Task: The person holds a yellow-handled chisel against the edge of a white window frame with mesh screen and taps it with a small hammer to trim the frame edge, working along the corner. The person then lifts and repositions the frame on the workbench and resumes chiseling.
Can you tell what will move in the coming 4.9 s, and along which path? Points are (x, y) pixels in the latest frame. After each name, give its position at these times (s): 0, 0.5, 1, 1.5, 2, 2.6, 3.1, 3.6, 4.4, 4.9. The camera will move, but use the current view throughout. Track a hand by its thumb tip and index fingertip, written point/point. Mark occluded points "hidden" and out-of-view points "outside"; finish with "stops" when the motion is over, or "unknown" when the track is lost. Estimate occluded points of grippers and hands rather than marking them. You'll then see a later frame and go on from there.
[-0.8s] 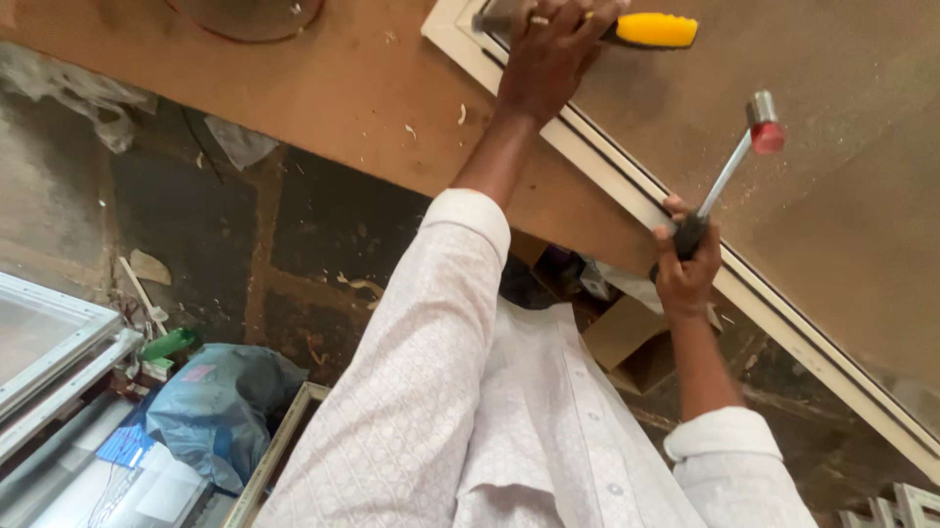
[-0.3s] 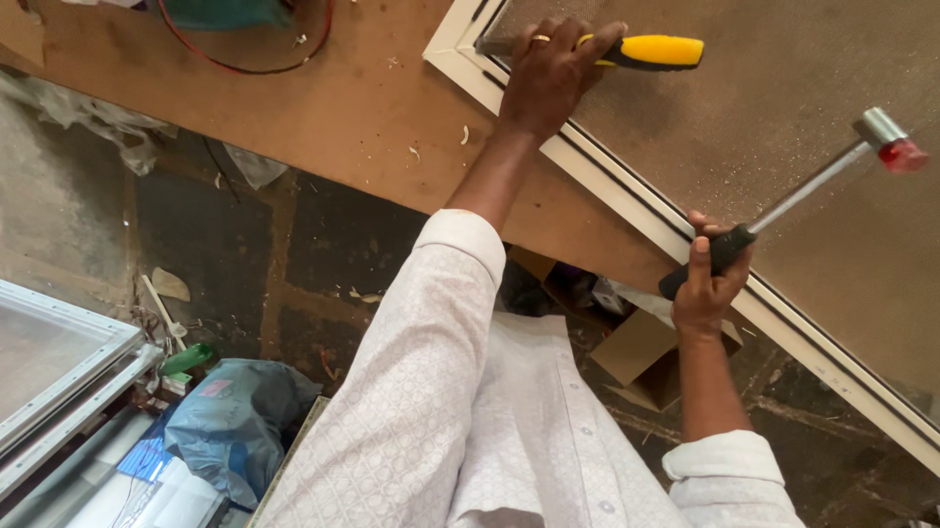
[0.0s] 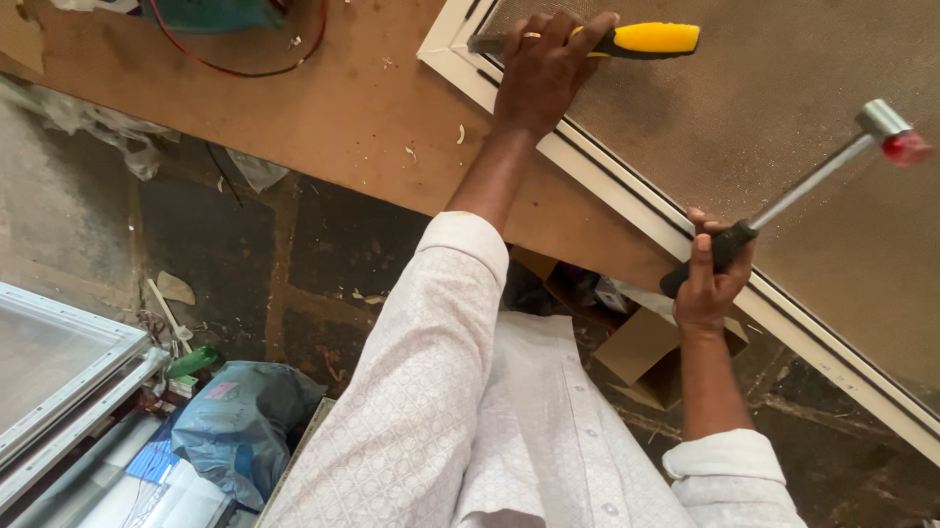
yellow-handled chisel: (592, 41) (592, 44) (585, 40) (575, 46) (586, 46) (586, 47) (580, 47) (576, 51) stops
small red-tipped hammer with black grip: (778, 204) (787, 208) (761, 195) (681, 175) (712, 170) (697, 172) (668, 172) (682, 175) (667, 171) (664, 172)
left hand: (607, 55)/(617, 8) (601, 55)/(612, 10) (593, 53)/(596, 12) (594, 70)/(580, 26) (604, 66)/(592, 24) (604, 68)/(593, 22) (602, 75)/(582, 23) (596, 81)/(577, 26) (602, 76)/(575, 30) (600, 79)/(569, 20)
right hand: (700, 236)/(709, 227) (706, 236)/(713, 230) (697, 227)/(711, 211) (670, 213)/(675, 204) (676, 216)/(680, 195) (670, 212)/(671, 194) (657, 213)/(656, 195) (657, 211)/(660, 186) stops

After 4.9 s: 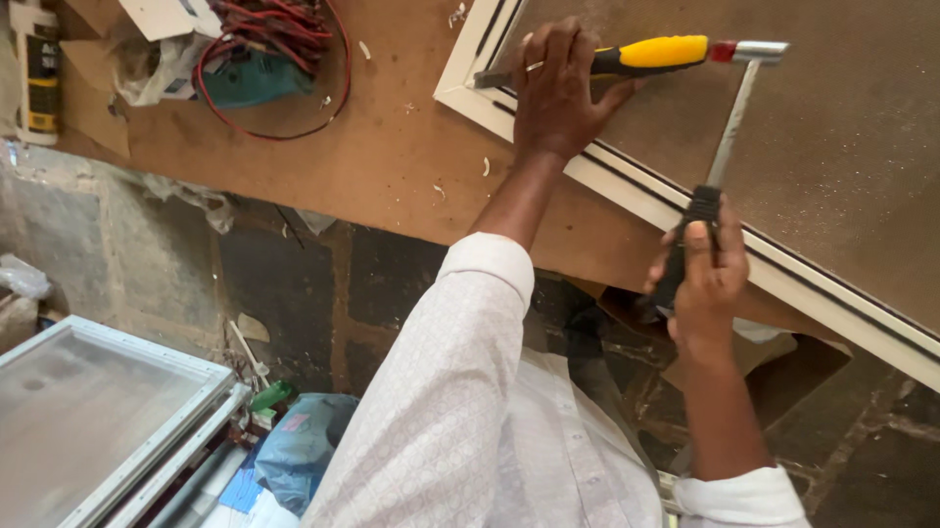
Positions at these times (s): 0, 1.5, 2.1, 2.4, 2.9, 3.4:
small red-tipped hammer with black grip: (714, 179) (716, 181) (712, 181) (733, 177) (706, 180) (715, 176)
left hand: (631, 89)/(591, 36) (628, 84)/(623, 40) (625, 86)/(620, 41) (623, 86)/(617, 41) (620, 85)/(614, 42) (618, 83)/(611, 37)

